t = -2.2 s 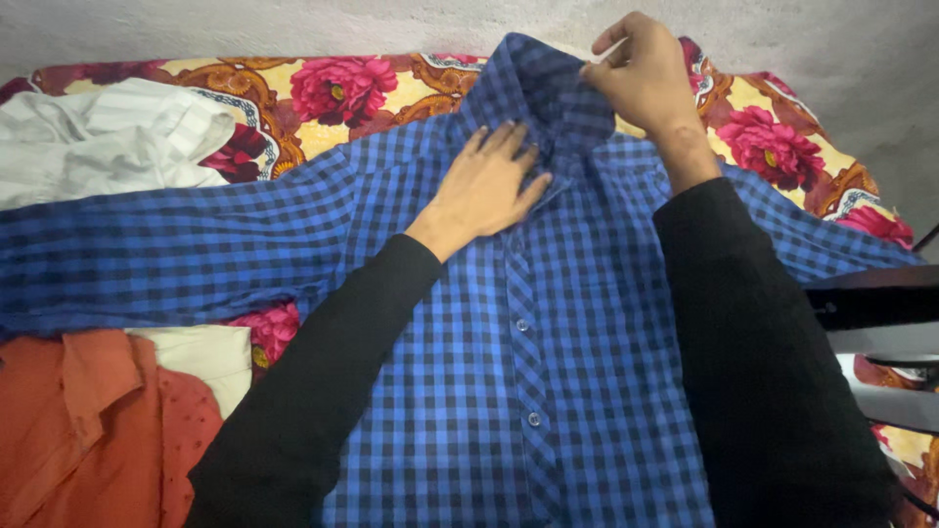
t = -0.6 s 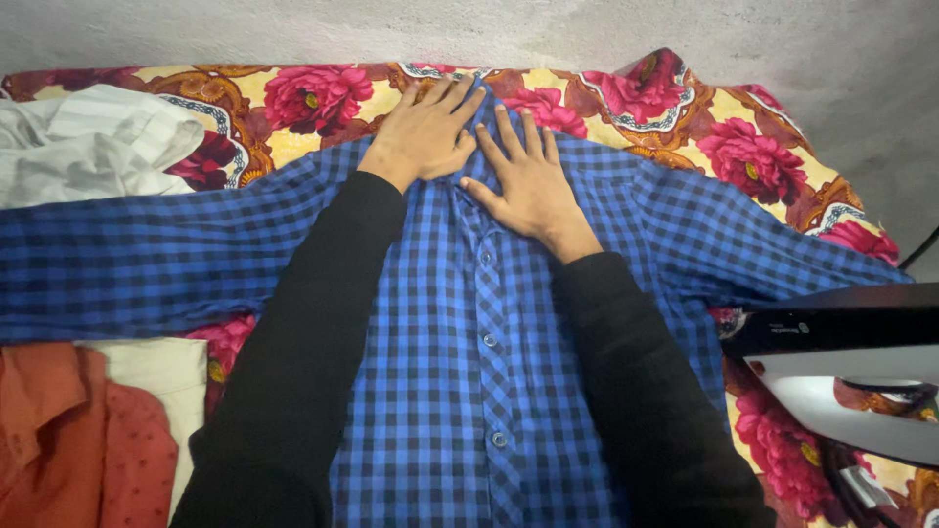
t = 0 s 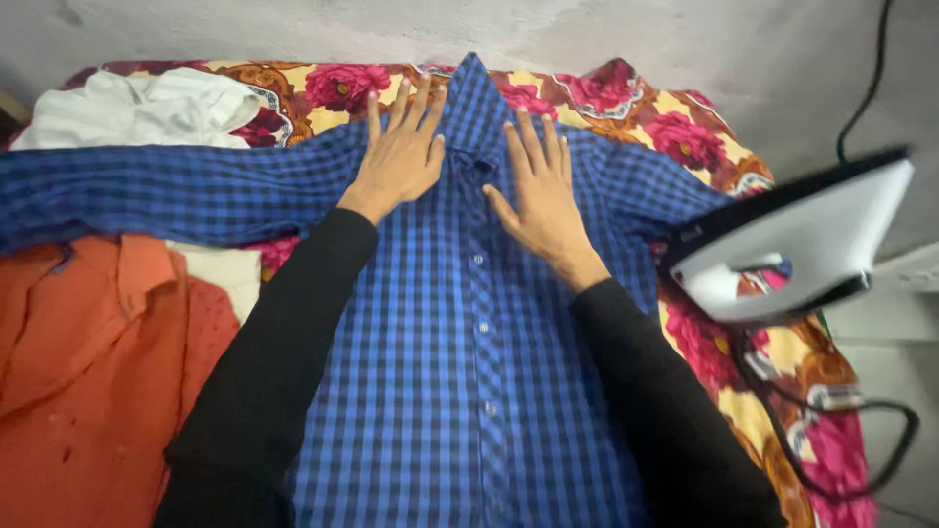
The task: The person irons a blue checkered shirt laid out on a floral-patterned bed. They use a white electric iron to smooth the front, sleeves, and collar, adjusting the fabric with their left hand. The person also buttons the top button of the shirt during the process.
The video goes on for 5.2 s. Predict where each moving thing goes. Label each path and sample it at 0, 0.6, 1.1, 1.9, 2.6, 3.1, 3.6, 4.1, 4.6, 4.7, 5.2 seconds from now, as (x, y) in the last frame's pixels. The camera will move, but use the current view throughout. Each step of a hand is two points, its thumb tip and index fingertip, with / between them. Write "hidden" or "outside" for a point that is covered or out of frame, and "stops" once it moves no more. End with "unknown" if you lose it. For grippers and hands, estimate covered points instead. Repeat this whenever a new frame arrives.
blue checkered shirt: (478, 301) (475, 312) (475, 312) (484, 267) (485, 269) (486, 269) (472, 255) stops
white electric iron: (785, 246) (743, 221) (607, 152) (562, 115) (559, 117) (524, 114) (498, 74) (501, 87) (479, 60) (477, 46) (489, 97)
left hand: (439, 137)/(438, 82) (485, 231)/(472, 174) (463, 230)/(460, 181) (439, 101)/(440, 85) (457, 103)/(437, 69) (435, 116)/(425, 89) (447, 156)/(442, 113) (437, 155)/(437, 114) (435, 151)/(430, 103) (435, 151)/(428, 101) (437, 157)/(427, 110)
right hand: (488, 186)/(511, 120) (736, 264)/(812, 252) (638, 138)/(650, 100) (586, 99)/(589, 71) (581, 98)/(585, 67) (539, 95)/(535, 61) (513, 46)/(509, 18) (515, 60)/(515, 40) (497, 27)/(491, 11) (496, 25)/(493, 3) (500, 73)/(501, 45)

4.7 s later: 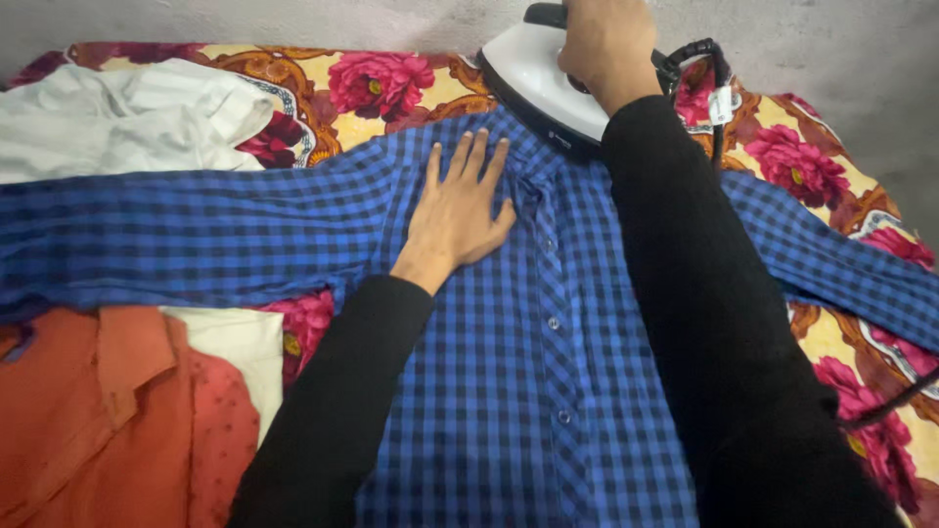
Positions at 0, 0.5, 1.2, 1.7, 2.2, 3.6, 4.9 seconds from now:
white electric iron: (549, 76) (564, 141) (554, 142) (549, 96) (558, 146) (541, 100) (562, 96)
left hand: (507, 211)/(498, 150) (508, 217)/(496, 159) (502, 217)/(486, 159) (501, 213)/(487, 156) (502, 216)/(480, 154) (497, 209)/(490, 143) (498, 218)/(499, 166)
right hand: (579, 55)/(576, 27) (586, 115)/(588, 81) (586, 107)/(576, 86) (579, 62)/(573, 45) (585, 116)/(576, 95) (564, 71)/(559, 43) (589, 68)/(592, 45)

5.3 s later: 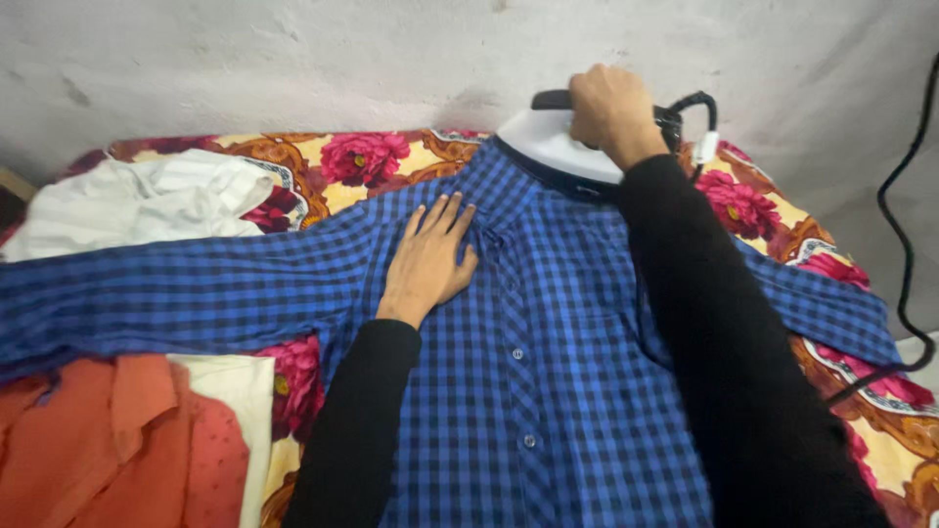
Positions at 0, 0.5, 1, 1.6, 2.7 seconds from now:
white electric iron: (565, 144) (615, 188) (515, 171) (536, 202) (535, 183)
left hand: (470, 248)/(470, 204) (492, 275)/(479, 221) (499, 299)/(480, 244) (498, 299)/(470, 247) (494, 213)/(478, 225)
right hand: (589, 117)/(591, 105) (611, 159)/(618, 109) (509, 142)/(501, 101) (523, 166)/(521, 125) (527, 151)/(527, 105)

